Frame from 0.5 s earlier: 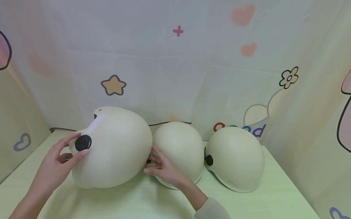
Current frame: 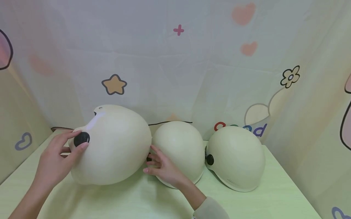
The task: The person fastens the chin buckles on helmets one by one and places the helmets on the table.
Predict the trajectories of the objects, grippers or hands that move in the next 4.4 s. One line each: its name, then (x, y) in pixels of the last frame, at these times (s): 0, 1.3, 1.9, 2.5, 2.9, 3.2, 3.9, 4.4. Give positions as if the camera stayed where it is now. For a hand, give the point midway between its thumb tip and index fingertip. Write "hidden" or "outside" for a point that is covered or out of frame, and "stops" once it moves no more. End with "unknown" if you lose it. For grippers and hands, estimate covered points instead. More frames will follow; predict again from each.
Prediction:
cream helmet: (112, 145) (113, 147) (111, 151) (111, 152) (113, 150) (114, 152) (115, 150) hidden
left hand: (91, 136) (91, 142) (92, 150) (92, 151) (95, 153) (95, 154) (96, 151) unknown
right hand: (151, 153) (153, 150) (151, 150) (148, 151) (144, 156) (143, 159) (144, 161) unknown

